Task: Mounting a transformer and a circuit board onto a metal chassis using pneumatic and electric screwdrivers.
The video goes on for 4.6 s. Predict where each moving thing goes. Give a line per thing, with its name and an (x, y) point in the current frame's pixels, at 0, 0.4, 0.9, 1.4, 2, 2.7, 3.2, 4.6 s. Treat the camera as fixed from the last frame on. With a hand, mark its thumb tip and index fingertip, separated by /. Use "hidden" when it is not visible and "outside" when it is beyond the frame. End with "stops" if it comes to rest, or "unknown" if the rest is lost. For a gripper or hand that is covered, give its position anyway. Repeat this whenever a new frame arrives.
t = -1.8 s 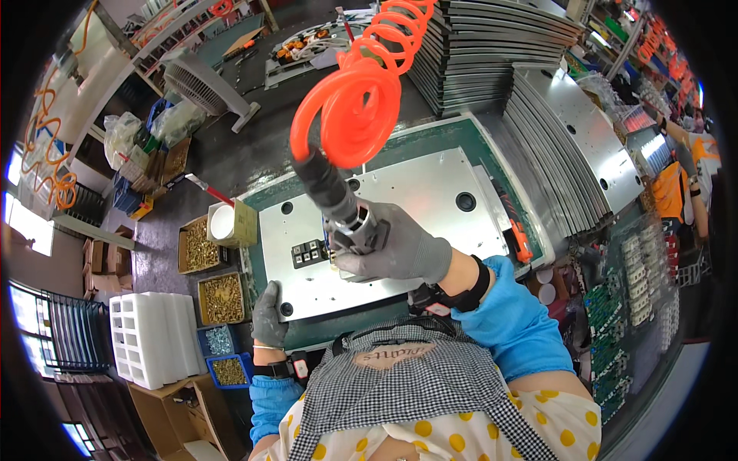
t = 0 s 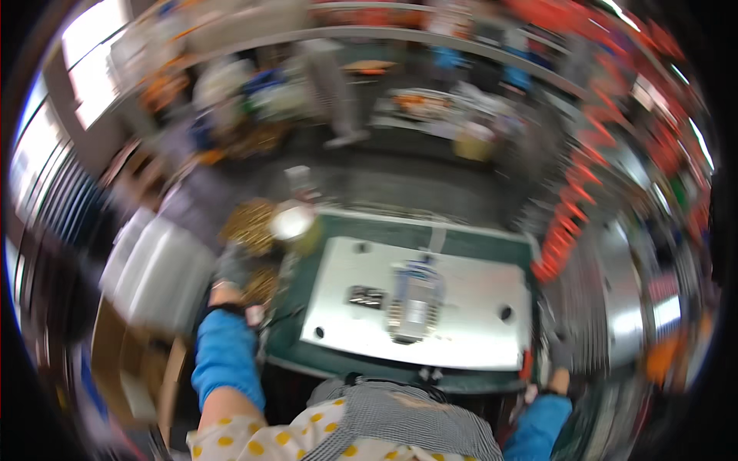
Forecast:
green circuit board: (566, 436) (566, 436) (566, 433) (566, 438) (612, 371) (503, 310) (502, 325) (473, 308)
left hand: (254, 260)/(248, 256) (323, 213)/(325, 209) (373, 243)/(374, 232) (387, 271)/(389, 257) (465, 362)/(464, 352) (459, 353)/(463, 339) (450, 355)/(454, 354) (430, 351)/(428, 349)
right hand: (549, 337)/(552, 336) (539, 398)/(542, 399) (547, 441)/(545, 440) (551, 444)/(549, 447) (591, 405)/(599, 394) (511, 368)/(507, 338) (527, 329)/(513, 315) (508, 309)/(496, 304)

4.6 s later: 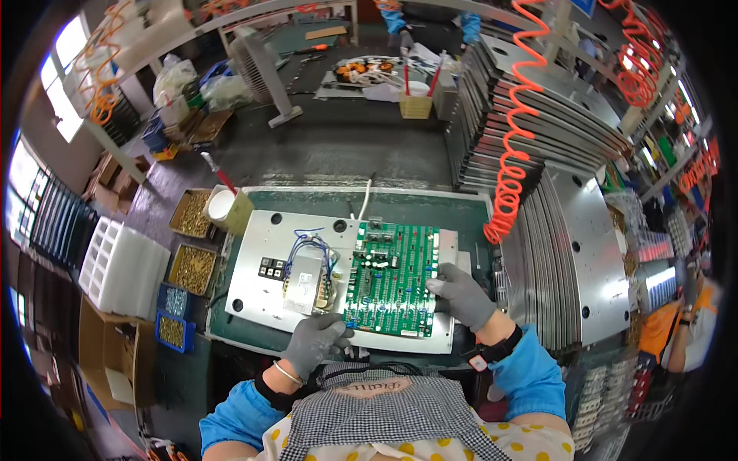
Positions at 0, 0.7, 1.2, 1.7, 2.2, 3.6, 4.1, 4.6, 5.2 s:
orange and black electric screwdriver: (480, 326) (480, 326) (480, 326) (480, 326) (480, 326) (494, 330) (544, 322) (529, 367) (503, 276)
left hand: (343, 325)/(348, 323) (340, 325)/(344, 322) (341, 325)/(346, 323) (343, 324)/(350, 325) (334, 332)/(342, 329) (168, 326)/(169, 323) (194, 296)/(213, 293) (346, 312)/(371, 325) (365, 320)/(371, 309)
right hand: (432, 279)/(424, 272) (428, 289)/(431, 281) (430, 289)/(431, 284) (433, 286)/(432, 281) (463, 274)/(461, 263) (498, 308)/(501, 298) (534, 339)/(549, 243) (566, 380)/(572, 247) (531, 253)/(512, 211)

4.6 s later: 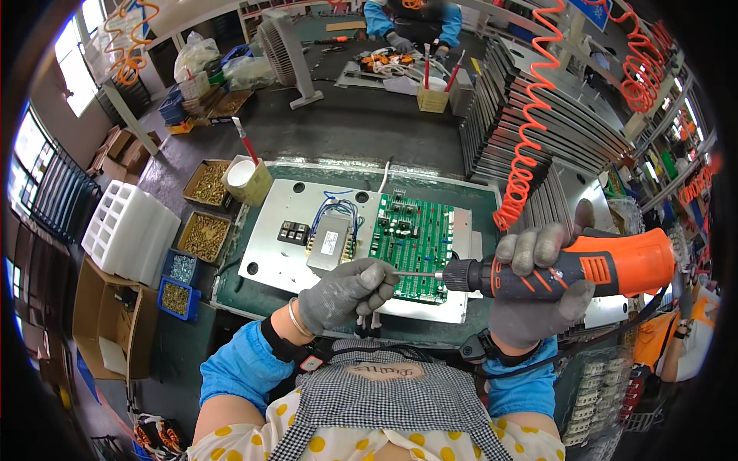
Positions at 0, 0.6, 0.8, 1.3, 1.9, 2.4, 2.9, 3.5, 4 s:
orange and black electric screwdriver: (565, 270) (528, 220) (547, 203) (526, 178) (497, 140) (534, 141) (462, 224) (468, 241) (462, 238)
left hand: (376, 264)/(395, 284) (389, 279)/(393, 271) (371, 288)/(374, 282) (363, 286)/(362, 289) (364, 288)/(361, 293) (357, 289)/(362, 295) (347, 299)/(361, 294) (362, 306)/(368, 298) (363, 306)/(366, 296)
right hand: (593, 297)/(581, 194) (547, 207)/(529, 177) (542, 195)/(550, 165) (504, 174)/(529, 154) (471, 150)/(482, 132) (520, 145)/(514, 129) (476, 235)/(456, 177) (481, 242)/(471, 193) (482, 241)/(471, 190)

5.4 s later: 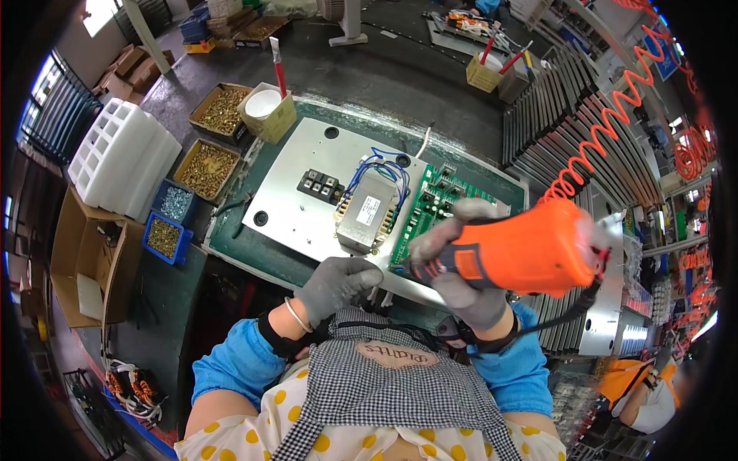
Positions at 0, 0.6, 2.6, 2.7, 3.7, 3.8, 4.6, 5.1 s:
orange and black electric screwdriver: (502, 254) (566, 259) (584, 291) (583, 290) (576, 271) (572, 267) (527, 126) (510, 107)
left hand: (379, 276)/(379, 280) (381, 281)/(394, 277) (402, 259)/(407, 259) (401, 258)/(407, 257) (414, 304)/(405, 290) (411, 301)/(402, 287) (358, 274)/(354, 267) (357, 273)/(354, 270)
right hand: (432, 276)/(460, 195) (563, 299)/(549, 179) (532, 303)/(555, 251) (532, 300)/(555, 249) (580, 290)/(573, 215) (575, 280)/(568, 214) (505, 112)/(524, 99) (474, 103)/(496, 83)

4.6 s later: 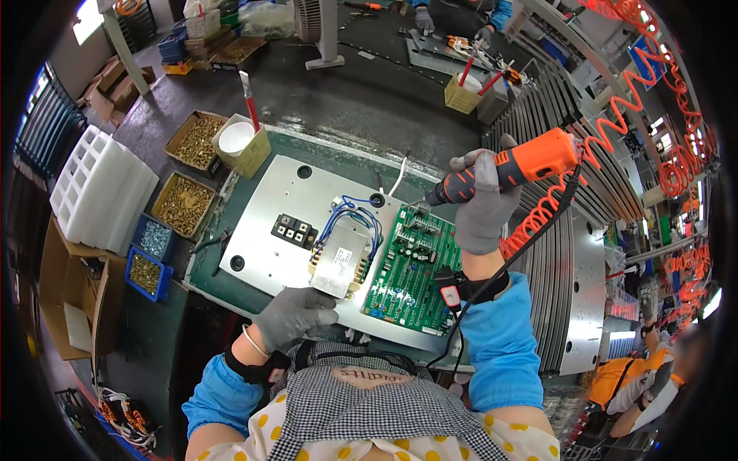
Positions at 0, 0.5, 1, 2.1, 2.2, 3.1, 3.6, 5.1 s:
green circuit board: (415, 271) (415, 271) (415, 271) (415, 271) (415, 271) (415, 271) (417, 266) (356, 435)
orange and black electric screwdriver: (505, 169) (488, 152) (473, 122) (484, 360) (484, 359) (475, 337) stops
metal chassis plate with transformer: (354, 254) (354, 254) (354, 254) (354, 254) (354, 254) (354, 254) (354, 245) (366, 356)
left hand: (335, 317)/(331, 308) (334, 316)/(331, 312) (336, 313)/(336, 310) (142, 244)/(158, 238) (147, 243)/(161, 237) (249, 288)/(277, 294) (279, 283)/(303, 292) (391, 347)/(389, 352)
right hand: (482, 158)/(503, 138) (449, 150)/(474, 123) (432, 132)/(448, 116) (481, 360)/(468, 348) (478, 364)/(465, 352) (460, 224)/(461, 211) (437, 239)/(440, 216) outside/(404, 448)

